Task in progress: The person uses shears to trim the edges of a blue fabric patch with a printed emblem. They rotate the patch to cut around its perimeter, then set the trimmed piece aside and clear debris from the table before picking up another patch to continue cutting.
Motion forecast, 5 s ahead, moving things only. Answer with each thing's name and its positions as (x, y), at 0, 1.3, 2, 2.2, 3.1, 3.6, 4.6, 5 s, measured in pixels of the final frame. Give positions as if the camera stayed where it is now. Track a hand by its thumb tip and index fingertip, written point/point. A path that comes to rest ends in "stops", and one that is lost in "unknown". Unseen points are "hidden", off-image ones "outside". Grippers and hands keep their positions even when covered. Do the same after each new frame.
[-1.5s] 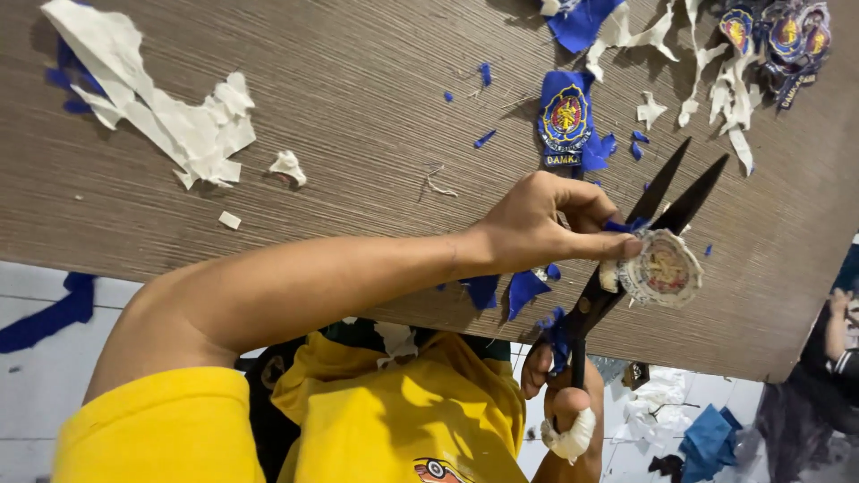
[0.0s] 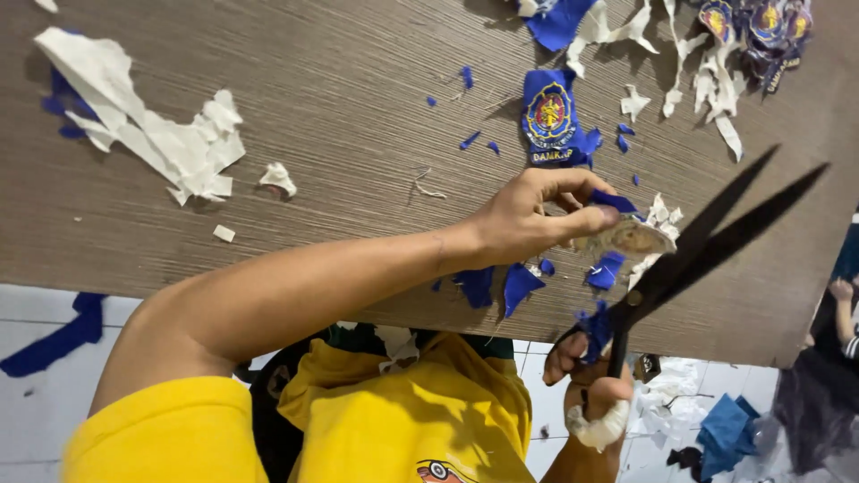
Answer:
large black shears: (660, 282) (624, 260) (621, 263) (624, 264) (618, 254) (739, 260) (696, 240) (688, 244)
round emblem patch with white backing: (628, 236) (632, 268) (632, 271) (632, 273) (633, 260) (626, 293) (597, 290) (590, 294)
left hand: (610, 220)/(618, 212) (622, 234)/(611, 237) (621, 236)/(601, 243) (620, 238)/(603, 243) (618, 227)/(616, 233) (625, 262)/(627, 260) (635, 270)/(646, 220) (623, 276)/(638, 231)
right hand: (620, 390)/(574, 352) (589, 385)/(554, 357) (584, 385)/(548, 360) (591, 393)/(548, 360) (570, 356)/(557, 356) (633, 305)/(627, 311) (603, 293)/(598, 304) (598, 297)/(592, 312)

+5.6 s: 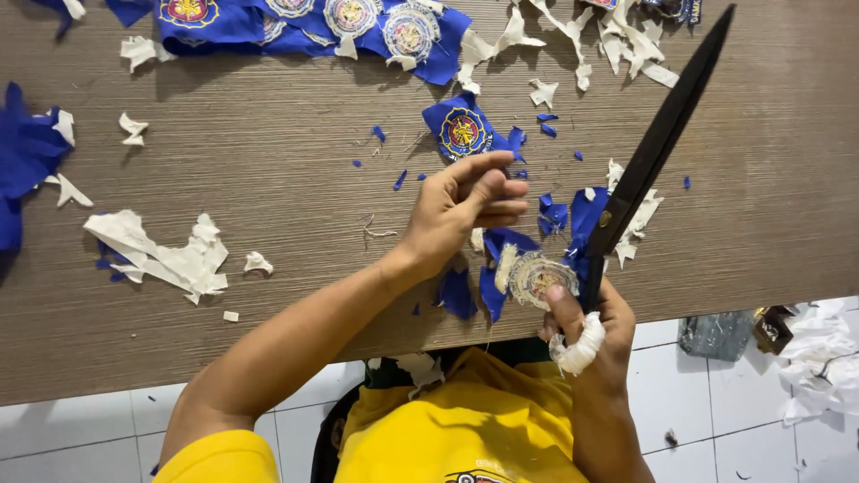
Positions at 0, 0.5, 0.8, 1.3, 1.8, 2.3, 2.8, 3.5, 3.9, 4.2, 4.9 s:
large black shears: (616, 209) (673, 213) (706, 220) (640, 213) (577, 248) (586, 368) (564, 407) (531, 370) (528, 360) (527, 357) (534, 356)
round emblem patch with white backing: (538, 280) (573, 271) (595, 264) (566, 264) (517, 299) (515, 377) (500, 359) (473, 351) (465, 344) stops
left hand: (498, 171)/(513, 157) (542, 311)/(552, 277) (555, 311)/(557, 281) (545, 252)/(546, 253) (542, 298)/(522, 277) (528, 370)/(516, 326) (519, 369)/(499, 340) (495, 351)/(468, 338) (490, 345)/(453, 320) (489, 346)/(439, 323) (495, 352)/(444, 316)
right hand: (551, 284)/(555, 297) (588, 274)/(592, 294) (608, 275)/(605, 297) (566, 280)/(570, 288) (514, 336)/(518, 339) outside/(557, 433) outside/(565, 471) outside/(553, 455) outside/(556, 451) outside/(561, 451) (587, 482)/(573, 449)

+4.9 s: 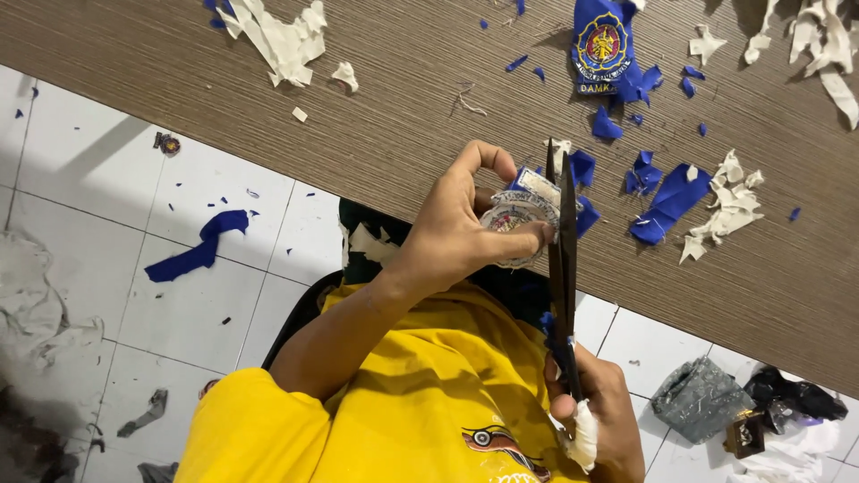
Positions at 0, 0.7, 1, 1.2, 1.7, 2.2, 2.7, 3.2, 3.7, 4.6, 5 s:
large black shears: (562, 284) (560, 282) (558, 283) (559, 278) (569, 286) (569, 284) (571, 280) (576, 281) (581, 284) (568, 272) (571, 271)
round emblem patch with white backing: (521, 217) (520, 210) (519, 209) (519, 213) (533, 244) (531, 245) (546, 250) (588, 295) (603, 281) (594, 277) (586, 277)
left hand: (547, 238)/(514, 183) (534, 235)/(515, 177) (543, 236)/(515, 177) (548, 215)/(538, 184) (566, 230)/(564, 215) (564, 230)/(561, 218) (559, 223)/(540, 228) (565, 263)/(564, 261) (566, 254)/(560, 248) (557, 256)/(552, 253) (555, 252)/(547, 249)
right hand: (564, 404)/(551, 386) (553, 399)/(547, 390) (543, 389)/(542, 389) (550, 401)/(543, 386) (575, 412)/(541, 377) (571, 401)/(542, 375) (569, 401)/(536, 373) (585, 421)/(534, 384) (556, 400)/(539, 373) (572, 395)/(533, 368) (571, 392)/(541, 368)

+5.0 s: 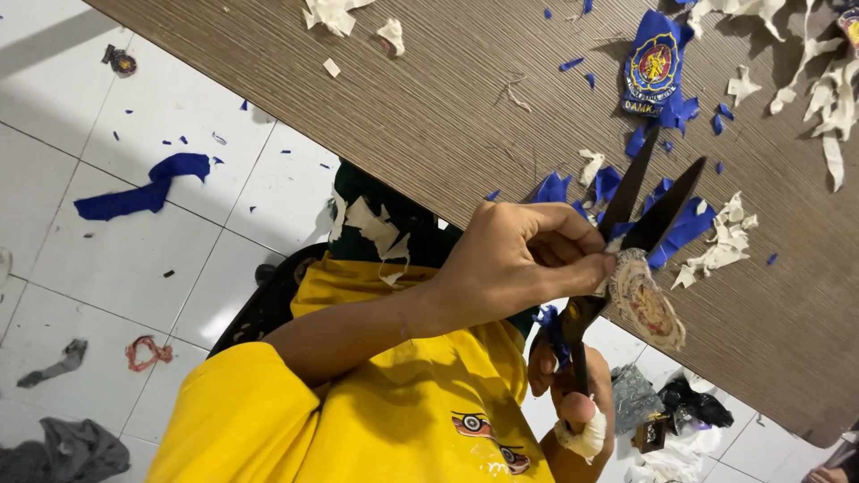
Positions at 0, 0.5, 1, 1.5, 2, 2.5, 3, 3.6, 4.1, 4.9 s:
large black shears: (595, 284) (593, 277) (586, 306) (585, 289) (582, 286) (578, 283) (580, 278) (596, 298) (607, 316) (601, 300)
round emblem patch with white backing: (643, 299) (629, 274) (552, 264) (549, 274) (543, 276) (541, 276) (539, 263) (537, 214) (555, 218) (552, 211)
left hand: (615, 269)/(601, 264) (595, 248)/(602, 227) (592, 211)/(592, 213) (591, 234)/(586, 219) (592, 234)/(586, 233) (591, 235)/(587, 235) (586, 217)/(579, 214) (599, 211)/(599, 183) (625, 241)/(612, 155) (613, 242)/(613, 127)
right hand: (588, 405)/(544, 373) (580, 388)/(550, 372) (597, 400)/(540, 359) (591, 408)/(544, 378) (579, 404)/(536, 373) (573, 400)/(538, 378) (551, 388)/(544, 374) (614, 413)/(547, 371) (635, 425)/(575, 399) (614, 415)/(591, 405)

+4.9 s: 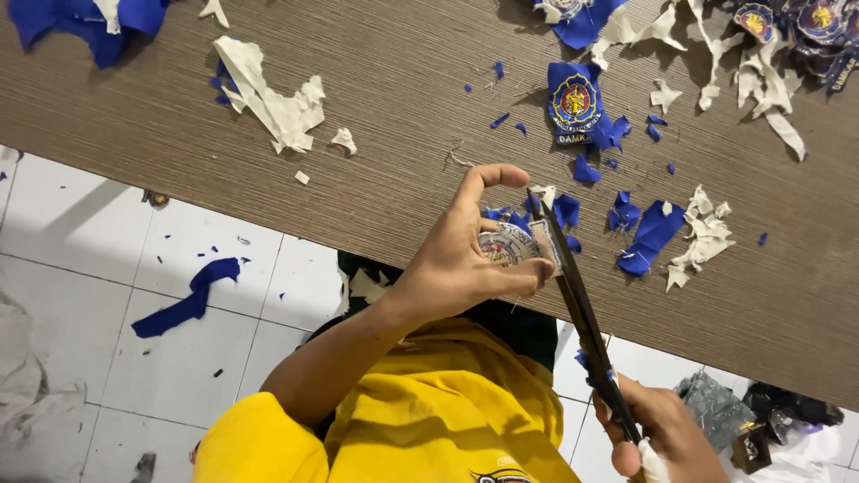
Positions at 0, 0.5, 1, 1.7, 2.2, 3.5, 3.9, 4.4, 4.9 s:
large black shears: (584, 322) (590, 321) (629, 286) (797, 254) (803, 252) (818, 255) (818, 255) (822, 257) (815, 264)
round emblem patch with white backing: (517, 250) (517, 244) (556, 252) (596, 97) outside stops
torn white backing pieces: (764, 81) (764, 81) (764, 81) (764, 81) (764, 81) (759, 96) (752, 191) (760, 191) (775, 179)
left hand: (549, 274)/(525, 177) (555, 266)/(532, 190) (525, 181)/(585, 199) (706, 105)/(680, 115) outside (755, 52)/outside (782, 169)/(803, 145) (765, 174)/(792, 148) (746, 233)/(770, 201)
right hand: (615, 436)/(605, 429) (609, 431)/(612, 423) (608, 379)/(605, 379) (751, 302)/(751, 302) (759, 285)/(740, 298) (769, 283)/(738, 308) (769, 282)/(736, 305) (770, 284)/(738, 309) (762, 290)/(736, 305)

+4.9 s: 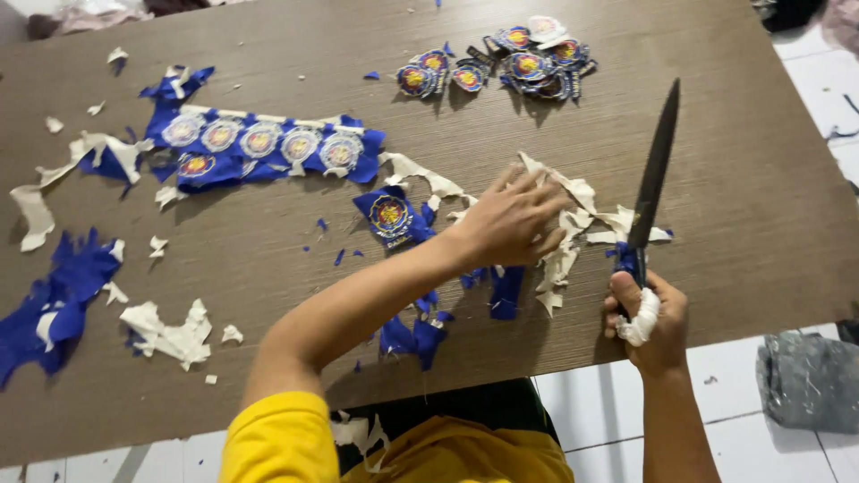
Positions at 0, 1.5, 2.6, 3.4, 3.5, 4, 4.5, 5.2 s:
large black shears: (640, 228) (757, 263) (724, 344) (647, 298) (653, 306) (665, 331) (726, 363) (515, 222)
blue fabric offcut strip: (506, 291) (573, 342) hidden hidden hidden hidden hidden hidden
crumpled white backing scrap: (558, 264) (605, 286) hidden hidden hidden hidden hidden hidden
small blue fabric scraps: (413, 331) (413, 331) (419, 320) (563, 334) (600, 335) (616, 338) hidden hidden
torn white backing pieces: (561, 185) (555, 199) (687, 334) (687, 334) (687, 334) (687, 334) (687, 334) hidden
left hand: (566, 236)/(570, 202) (606, 308)/(590, 229) (413, 320)/(362, 267) (544, 361)/(530, 293) (567, 393)/(606, 365) (604, 390)/(605, 309) (682, 289)/(641, 219) (401, 223)/(332, 177)
right hand: (618, 270)/(615, 291) (728, 313)/(684, 301) (736, 399)/(674, 380) (635, 385)/(611, 377) (636, 399)/(614, 384) (653, 423)/(624, 409) (714, 457)/(676, 444) (530, 311)/(509, 290)

